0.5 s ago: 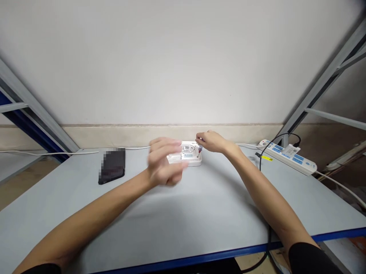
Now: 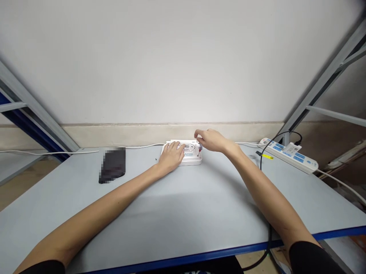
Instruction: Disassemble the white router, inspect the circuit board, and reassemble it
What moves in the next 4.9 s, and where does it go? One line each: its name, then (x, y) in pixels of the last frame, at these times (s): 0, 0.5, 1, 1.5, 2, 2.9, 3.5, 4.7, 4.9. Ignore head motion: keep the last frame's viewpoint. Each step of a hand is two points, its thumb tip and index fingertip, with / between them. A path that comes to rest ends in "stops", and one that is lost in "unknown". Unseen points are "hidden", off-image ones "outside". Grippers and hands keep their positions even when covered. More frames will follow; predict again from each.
purple-handled screwdriver: (200, 148) (200, 148) (200, 147) (201, 144) (202, 142) (203, 137) stops
tiny screw: hidden hidden hidden hidden hidden (192, 153) (170, 141) (157, 155) (156, 156)
left hand: (183, 151)/(186, 146) (184, 151)/(187, 146) (183, 151)/(186, 146) (183, 151)/(185, 146) (183, 151)/(185, 145) (195, 154)/(196, 157) (171, 143)/(172, 145) (158, 157)/(159, 156) (159, 148)/(160, 146)
right hand: (199, 138)/(197, 140) (200, 141)/(197, 144) (201, 143)/(198, 145) (198, 147)/(201, 152) (199, 146)/(200, 150) (198, 140)/(197, 145) (199, 141)/(200, 146) stops

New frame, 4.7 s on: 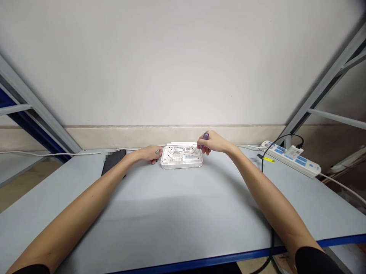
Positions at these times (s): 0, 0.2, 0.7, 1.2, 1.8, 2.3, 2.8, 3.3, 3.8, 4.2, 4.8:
purple-handled screwdriver: (204, 141) (204, 140) (200, 139) (199, 139) (177, 143) (173, 143) (176, 145) (178, 146) (171, 147) (173, 146) (168, 146)
left hand: (158, 159)/(160, 158) (160, 150)/(161, 148) (169, 148)/(170, 146) (173, 155)/(176, 143) (160, 145)/(161, 141) (158, 144)/(160, 140) (159, 144)/(161, 141) (160, 145)/(162, 142) (159, 144)/(160, 142) (172, 144)/(171, 134) (170, 144)/(169, 137)
right hand: (200, 145)/(201, 150) (201, 145)/(202, 150) (194, 145)/(195, 144) (194, 145)/(193, 145) (171, 148)/(176, 151) (168, 148)/(176, 152) (170, 150)/(177, 155) (171, 153)/(177, 157) (165, 153)/(174, 156) (189, 150)/(188, 146) (195, 154)/(192, 149)

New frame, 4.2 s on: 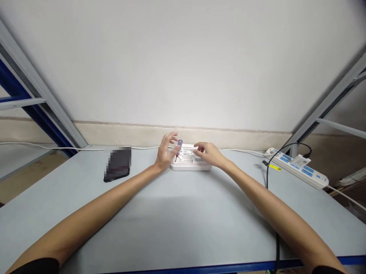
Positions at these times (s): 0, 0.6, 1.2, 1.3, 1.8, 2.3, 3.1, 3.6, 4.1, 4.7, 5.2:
purple-handled screwdriver: (178, 148) (174, 147) stops
left hand: (178, 146)/(178, 136) (176, 145)/(175, 138) (172, 151)/(171, 141) (171, 152)/(171, 142) (175, 151)/(172, 141) (174, 155)/(172, 144) stops
right hand: (194, 152)/(193, 149) (199, 157)/(196, 152) stops

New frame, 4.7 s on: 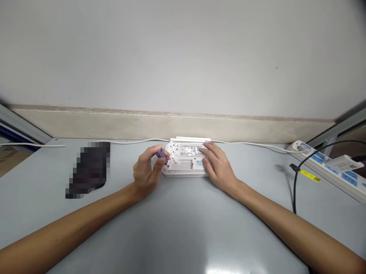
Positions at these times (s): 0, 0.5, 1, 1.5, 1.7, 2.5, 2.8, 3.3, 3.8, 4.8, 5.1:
left hand: (163, 161)/(161, 147) (162, 161)/(159, 145) (161, 161)/(158, 145) (161, 161)/(159, 145) (160, 161)/(158, 145) (167, 159)/(157, 144) (163, 157)/(158, 140) stops

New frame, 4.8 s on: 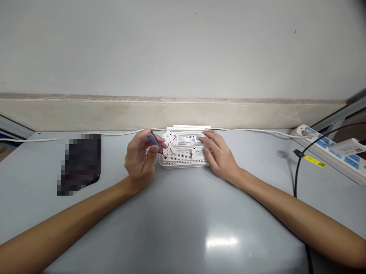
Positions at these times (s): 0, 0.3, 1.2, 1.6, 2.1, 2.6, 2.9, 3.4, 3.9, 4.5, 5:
left hand: (156, 150)/(149, 133) (156, 149)/(149, 132) (155, 150)/(149, 133) (156, 150)/(150, 133) (156, 150)/(148, 133) (158, 150)/(150, 134) (164, 152)/(151, 140) (156, 149)/(150, 132) (160, 152)/(150, 136) (157, 152)/(154, 135) (161, 145)/(154, 129)

